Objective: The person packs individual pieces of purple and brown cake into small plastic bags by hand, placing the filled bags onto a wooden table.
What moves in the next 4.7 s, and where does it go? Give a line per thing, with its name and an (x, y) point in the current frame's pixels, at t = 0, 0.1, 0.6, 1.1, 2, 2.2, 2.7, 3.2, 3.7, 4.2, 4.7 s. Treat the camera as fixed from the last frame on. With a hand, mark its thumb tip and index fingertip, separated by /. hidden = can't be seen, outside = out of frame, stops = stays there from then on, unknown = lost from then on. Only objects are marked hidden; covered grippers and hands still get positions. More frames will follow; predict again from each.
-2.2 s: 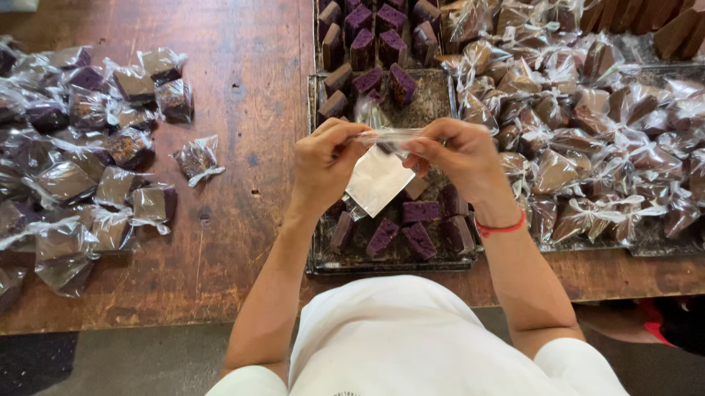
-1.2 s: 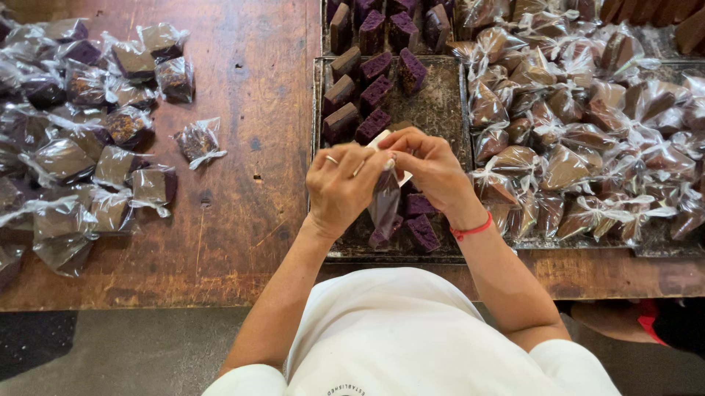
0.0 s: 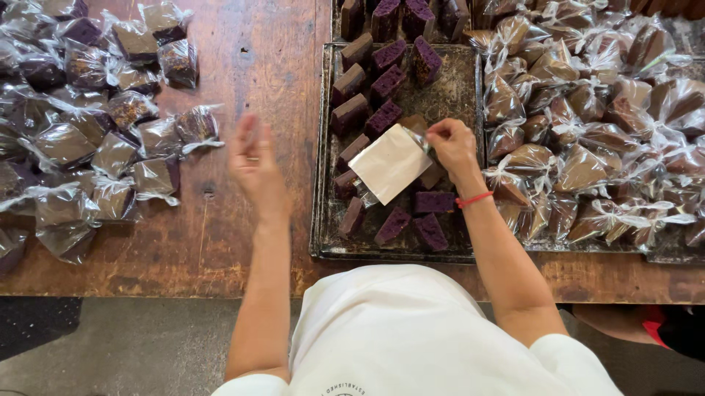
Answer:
clear plastic bag: (419, 141) (425, 123) (464, 143) (446, 188) (436, 153) (429, 164) (426, 160) (422, 167) (425, 162) (435, 149) (432, 159)
purple and brown cake piece: (471, 196) (471, 196) (471, 196) hidden hidden hidden (470, 181) (438, 156) (435, 156) (432, 160) (429, 165)
left hand: (265, 127)/(252, 113) (324, 128)/(313, 106) (420, 151)/(422, 145) (430, 195)/(422, 124) (409, 167)/(406, 165) (426, 172)/(422, 154) (398, 170)/(416, 161) (428, 172)/(432, 130) (424, 172)/(435, 124) (425, 167)/(432, 119) (413, 149)/(410, 144)
right hand: (428, 140)/(433, 134) (435, 128)/(436, 123) (511, 107)/(512, 109) (452, 148)/(447, 143) (452, 165)/(459, 158) (441, 177)/(439, 175) (467, 182)/(482, 160) (449, 175)/(460, 148) (431, 172)/(438, 146) (449, 155)/(455, 143) (460, 153)/(458, 153)

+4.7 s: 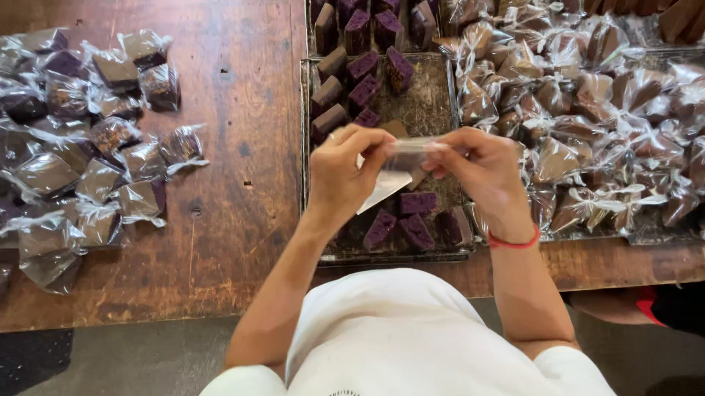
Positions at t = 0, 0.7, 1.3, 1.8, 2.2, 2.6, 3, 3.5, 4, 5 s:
white stack of plastic bags: (384, 185) (384, 185) (384, 185) (384, 185) (384, 185) (384, 185) (376, 162) (389, 170) (379, 173) (355, 180)
clear plastic bag: (405, 156) (379, 174) (401, 207) (382, 198) (372, 192) (173, 140) (93, 164) stops
purple and brown cake piece: (404, 163) (379, 177) (401, 210) (382, 202) (372, 196) (173, 140) (93, 164) stops
left hand: (388, 148)/(385, 143) (362, 146)/(351, 152) (400, 183)/(398, 190) (383, 173)/(385, 174) (371, 177)/(373, 177) (179, 142)/(147, 139) (371, 167)/(360, 148) (380, 161)/(371, 154) (332, 157)/(349, 155) (348, 152)/(355, 150)
right hand: (435, 149)/(433, 150) (403, 173)/(397, 165) (396, 168)/(388, 167) (383, 180)/(381, 171) (392, 179)/(396, 177) (423, 153)/(423, 149) (406, 174)/(407, 171) (408, 151)/(415, 139) (345, 202)/(342, 187) (377, 148)/(376, 157)

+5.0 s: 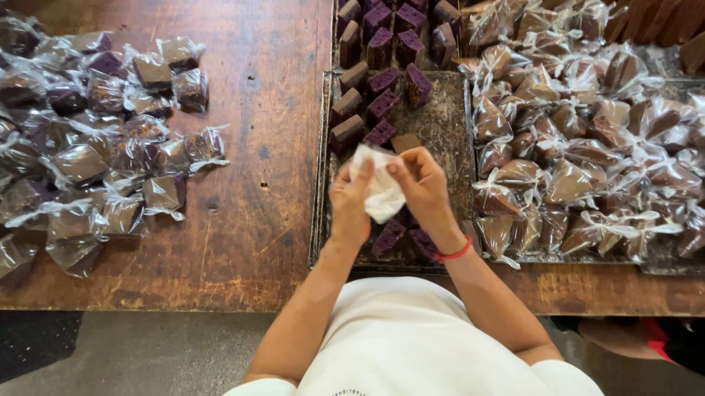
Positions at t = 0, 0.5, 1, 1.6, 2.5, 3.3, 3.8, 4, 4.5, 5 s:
white stack of plastic bags: (378, 184) (378, 187) (393, 211) (377, 203) (386, 207) (385, 225) (382, 208) (380, 200) (371, 221) (363, 225)
clear plastic bag: hidden (409, 155) (415, 199) (380, 169) (388, 178) (385, 176) (390, 194) (398, 168) (390, 160) (391, 214)
purple and brown cake piece: (407, 144) (407, 144) (407, 144) (404, 144) (408, 149) (389, 169) (389, 203) (396, 175) (390, 160) (391, 216)
left hand: (369, 163)/(375, 161) (346, 164)/(350, 162) (401, 177)/(405, 177) (362, 175)/(360, 160) (390, 175)/(381, 132) (381, 184)/(386, 142) (378, 174)/(376, 160) (378, 163)/(375, 159) (374, 167)/(384, 174) (390, 182)/(391, 178)
right hand: (397, 161)/(394, 170) (431, 149)/(416, 158) (421, 158)/(410, 162) (409, 142)/(411, 137) (408, 159)/(431, 122) (388, 183)/(387, 158) (421, 175)/(416, 175) (424, 165)/(419, 166) (393, 195)/(389, 188) (396, 178)/(393, 178)

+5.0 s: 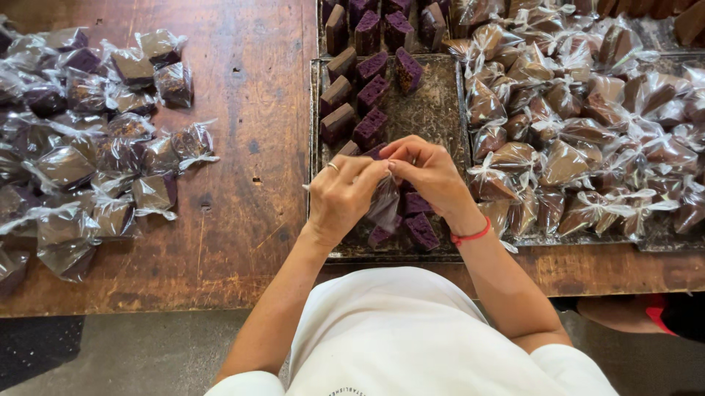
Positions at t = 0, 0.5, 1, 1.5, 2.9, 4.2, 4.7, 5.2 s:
white stack of plastic bags: (355, 212) (353, 218) (259, 176) (371, 190) (387, 215) (384, 198) (383, 197) (374, 188)
clear plastic bag: (384, 200) (375, 194) (157, 93) stops
purple and brown cake piece: (384, 202) (375, 198) (157, 93) stops
clear plastic bag: hidden hidden hidden hidden (406, 160) (382, 165) (382, 167) (391, 166)
purple and brown cake piece: hidden hidden hidden hidden hidden (406, 140) (405, 141) (400, 154)
left hand: (382, 168)/(383, 164) (364, 178)/(365, 181) (251, 153)/(203, 117) (371, 161)/(370, 152) (389, 173)/(388, 173) (386, 166)/(377, 118) (386, 167)/(379, 122) (383, 177)/(388, 130)
right hand: (389, 164)/(386, 164) (387, 181)/(385, 178) (365, 180)/(361, 163) (387, 163)/(379, 163) (406, 166)/(416, 152) (403, 156)/(420, 118) (396, 158)/(423, 121) (394, 168)/(402, 132)

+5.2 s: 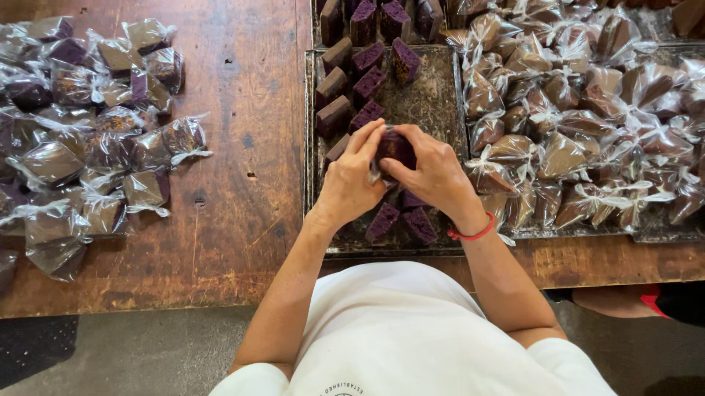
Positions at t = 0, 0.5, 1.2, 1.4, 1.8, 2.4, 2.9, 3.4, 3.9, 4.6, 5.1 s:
white stack of plastic bags: (368, 186) (356, 176) (357, 194) (358, 198) (356, 204) (354, 213) (279, 173) (379, 208) (388, 202) (345, 187) (341, 173)
clear plastic bag: (386, 163) (385, 143) (396, 167) (364, 132) (390, 193) (372, 183) (145, 115) stops
purple and brown cake piece: (394, 151) (386, 156) (398, 171) (364, 132) (390, 195) (374, 186) (145, 115) stops
clear plastic bag: hidden hidden hidden hidden hidden hidden hidden (398, 172) (421, 178) (352, 127) (352, 121)
purple and brown cake piece: (404, 61) (404, 61) (404, 61) (404, 61) (404, 61) (404, 61) (404, 61) (404, 61) (404, 61) (408, 56) (384, 83)
left hand: (378, 174)/(382, 126) (375, 168)/(375, 119) (371, 149)/(368, 145) (365, 145)/(369, 155) (375, 159)/(370, 157) (364, 171)/(364, 169) (249, 139)/(237, 128) (376, 161)/(383, 153) (406, 164)/(408, 160) (335, 154)/(321, 142) (347, 131)/(332, 93)
right hand: (389, 165)/(396, 128) (407, 159)/(406, 142) (414, 155)/(411, 150) (388, 173)/(384, 168) (385, 154)/(379, 155) (380, 175)/(378, 169) (379, 173)/(376, 150) (418, 137)/(413, 147) (419, 137)/(422, 140) (396, 76)/(424, 45) (402, 103)/(414, 62)

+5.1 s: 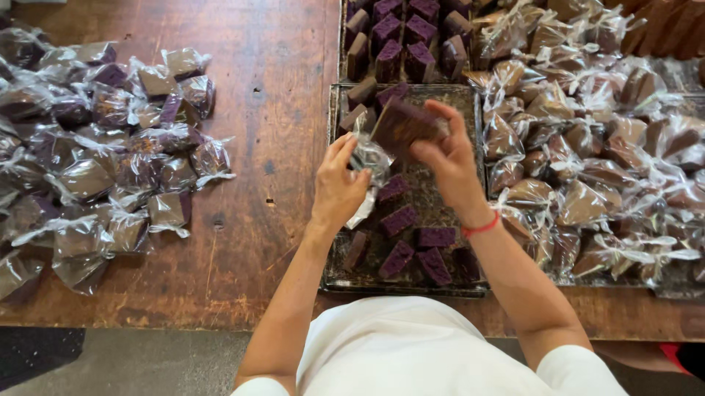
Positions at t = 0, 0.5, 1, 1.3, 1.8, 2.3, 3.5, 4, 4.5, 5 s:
white stack of plastic bags: (359, 210) (375, 228) (363, 229) hidden hidden hidden (304, 213) (383, 227) (382, 254) (345, 224)
clear plastic bag: (371, 162) (398, 163) (397, 185) (412, 209) (409, 218) (412, 239) (219, 188) (268, 185) stops
purple and brown cake piece: (404, 129) (394, 170) (393, 191) (411, 214) (406, 218) (411, 240) (219, 188) (269, 187) stops
clear plastic bag: hidden hidden hidden hidden hidden hidden hidden (390, 182) (401, 210) (351, 187)
left hand: (366, 170)/(353, 136) (383, 192)/(383, 144) (377, 199)/(377, 159) (384, 190)/(382, 170) (383, 192)/(379, 192) (393, 207)/(389, 202) (302, 182)/(282, 160) (377, 196)/(379, 186) (374, 203)/(378, 208) (329, 198)/(339, 196)
right hand: (420, 147)/(433, 110) (391, 186)/(397, 158) (408, 195)/(427, 188) (429, 177)/(431, 185) (419, 199)/(421, 195) (398, 193)/(392, 191) (375, 216)/(374, 193) (415, 184)/(410, 186) (383, 210)/(393, 199) (412, 139)/(385, 119)

